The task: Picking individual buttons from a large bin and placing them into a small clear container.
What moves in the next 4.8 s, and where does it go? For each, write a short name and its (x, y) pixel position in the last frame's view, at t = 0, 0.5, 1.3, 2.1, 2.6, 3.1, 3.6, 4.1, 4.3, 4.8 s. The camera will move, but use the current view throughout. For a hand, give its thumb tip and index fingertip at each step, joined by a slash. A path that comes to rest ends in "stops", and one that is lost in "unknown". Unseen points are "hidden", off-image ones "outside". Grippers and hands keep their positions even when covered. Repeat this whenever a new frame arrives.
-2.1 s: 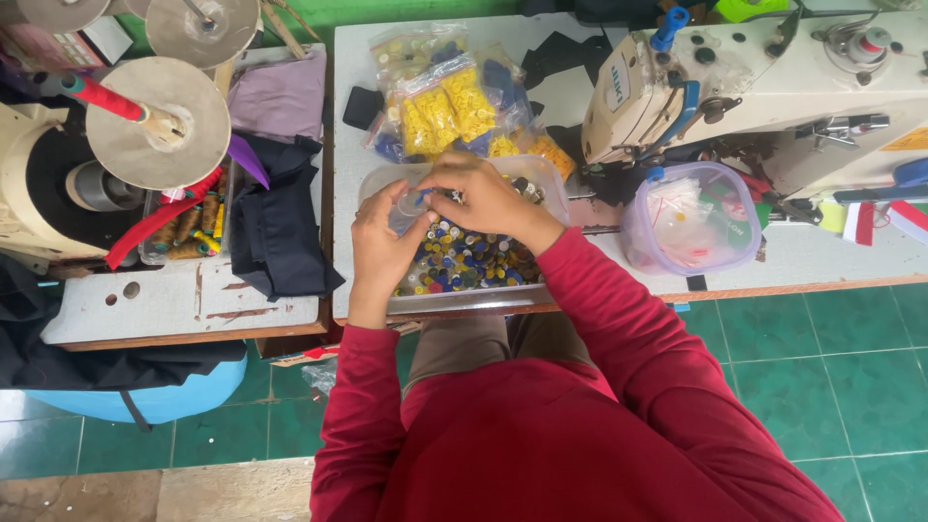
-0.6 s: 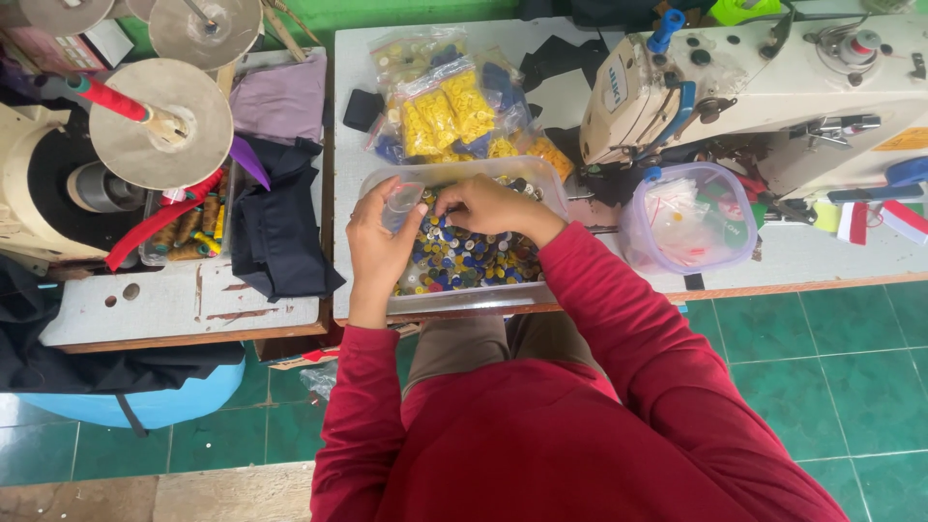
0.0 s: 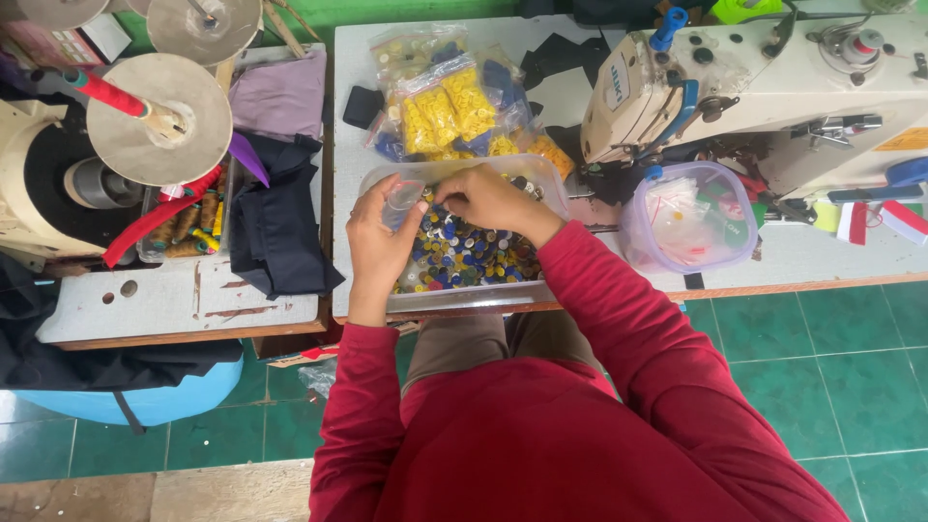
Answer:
left hand: (424, 205)/(397, 176) (424, 205)/(396, 175) (431, 212)/(403, 179) (432, 208)/(407, 179) (432, 208)/(407, 179) (433, 209)/(407, 179) (443, 216)/(416, 186) (432, 208)/(408, 179) stops
right hand: (443, 204)/(434, 204) (450, 236)/(449, 227) (420, 189)/(414, 187) (495, 203)/(494, 200) (507, 204)/(503, 212) (483, 198)/(480, 201) (434, 201)/(419, 208) (506, 210)/(506, 205) (491, 210)/(485, 209) (484, 202)/(484, 207)

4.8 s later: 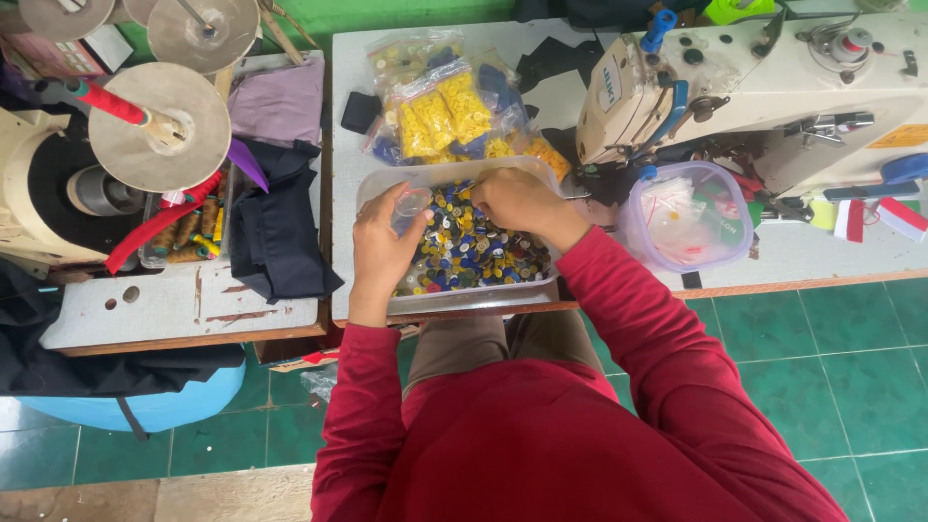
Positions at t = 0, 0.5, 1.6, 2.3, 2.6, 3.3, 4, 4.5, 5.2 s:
right hand: (482, 206)/(482, 210) (480, 213)/(471, 213) (483, 216)/(487, 218) (483, 230)/(488, 228) (461, 198)/(456, 201) (464, 197)/(456, 197) (457, 192)/(449, 190) (453, 208)/(447, 207) (447, 217)/(446, 215)

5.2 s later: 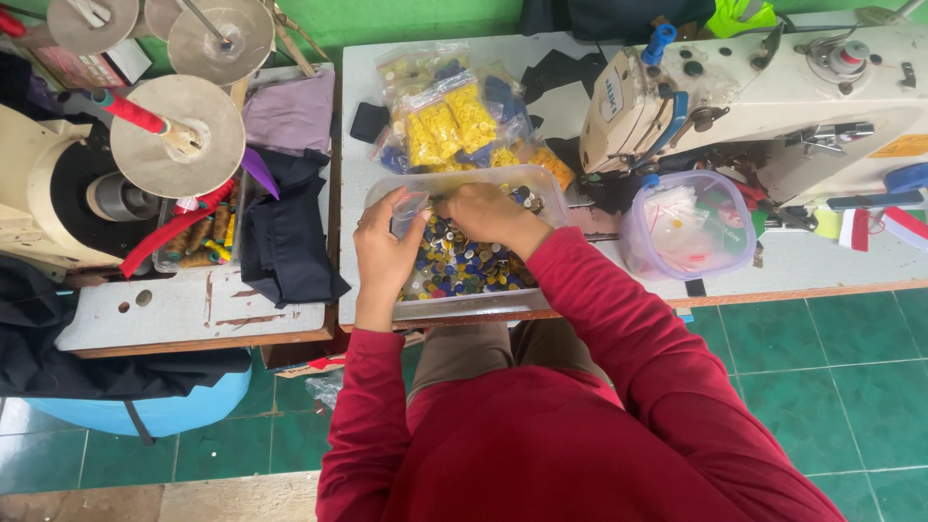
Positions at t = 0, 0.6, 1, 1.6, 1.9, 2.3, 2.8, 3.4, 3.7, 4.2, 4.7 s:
right hand: (455, 226)/(454, 224) (422, 207)/(410, 206) (486, 188)/(478, 197) (484, 191)/(489, 202) (485, 188)/(484, 195) (438, 197)/(439, 198) (524, 225)/(505, 221) (508, 218)/(502, 221) (450, 193)/(442, 194) (488, 208)/(483, 216) (464, 190)/(451, 193)

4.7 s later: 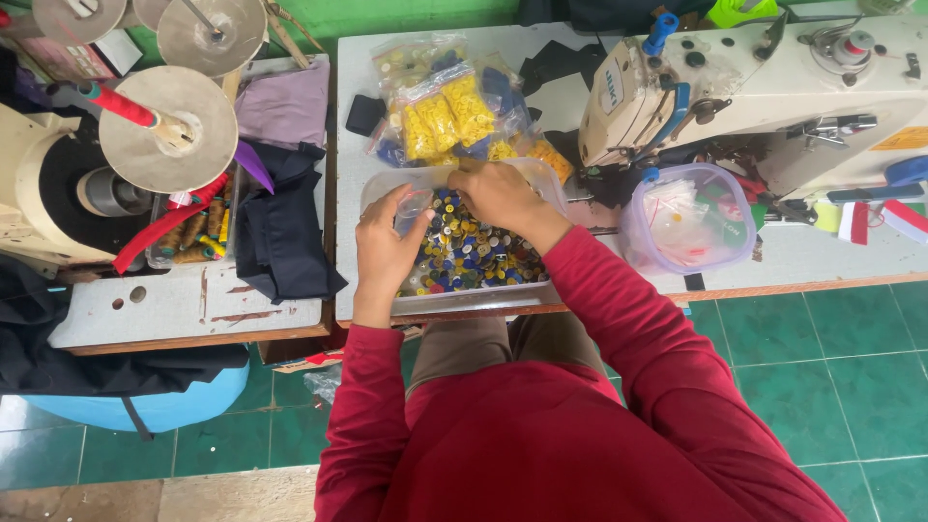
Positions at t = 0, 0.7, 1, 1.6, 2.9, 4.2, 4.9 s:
right hand: (463, 187)/(450, 189) (454, 198)/(440, 193) (456, 197)/(451, 202) (438, 176)/(429, 170) (469, 187)/(467, 191) (462, 218)/(463, 215) (478, 230)/(468, 231)

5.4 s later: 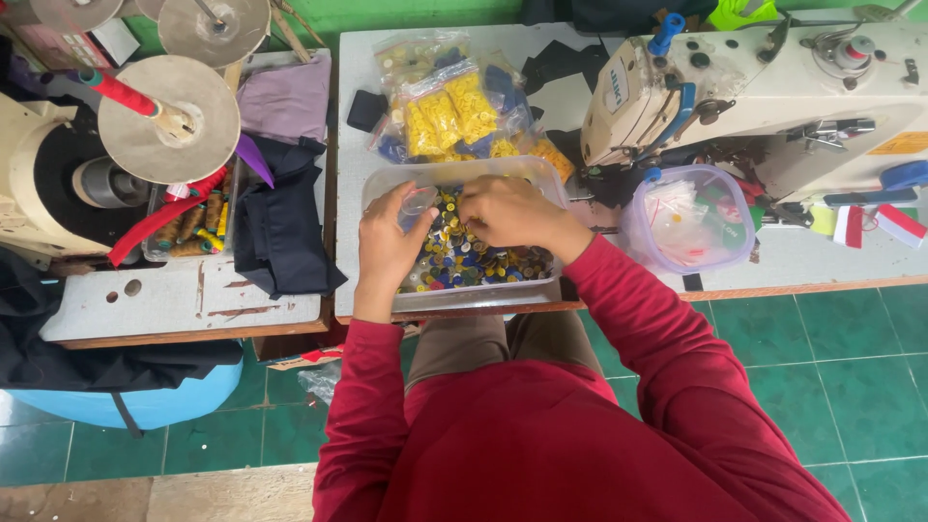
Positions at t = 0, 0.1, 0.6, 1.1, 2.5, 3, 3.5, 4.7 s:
right hand: (469, 222)/(467, 225) (469, 218)/(467, 222) (471, 201)/(462, 202) (464, 192)/(457, 192) (483, 230)/(477, 237) (475, 218)/(472, 218) (478, 222)/(470, 221) (462, 253)/(455, 264)

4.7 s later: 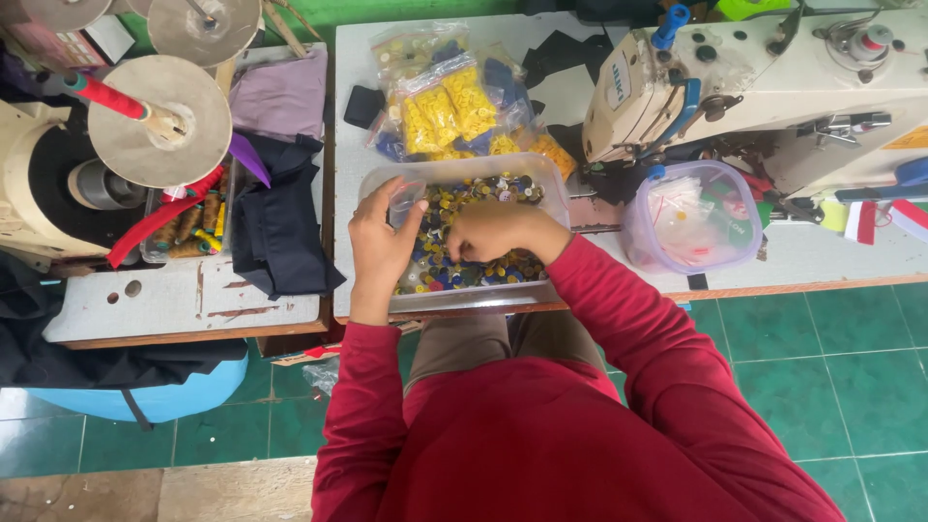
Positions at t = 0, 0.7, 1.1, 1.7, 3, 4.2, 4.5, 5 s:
right hand: (463, 252)/(456, 263) (462, 220)/(455, 218) (466, 207)/(459, 209) (449, 198)/(445, 198) (444, 209)/(440, 208) (427, 204)/(433, 207) (432, 206)/(439, 211) (431, 183)/(424, 187)

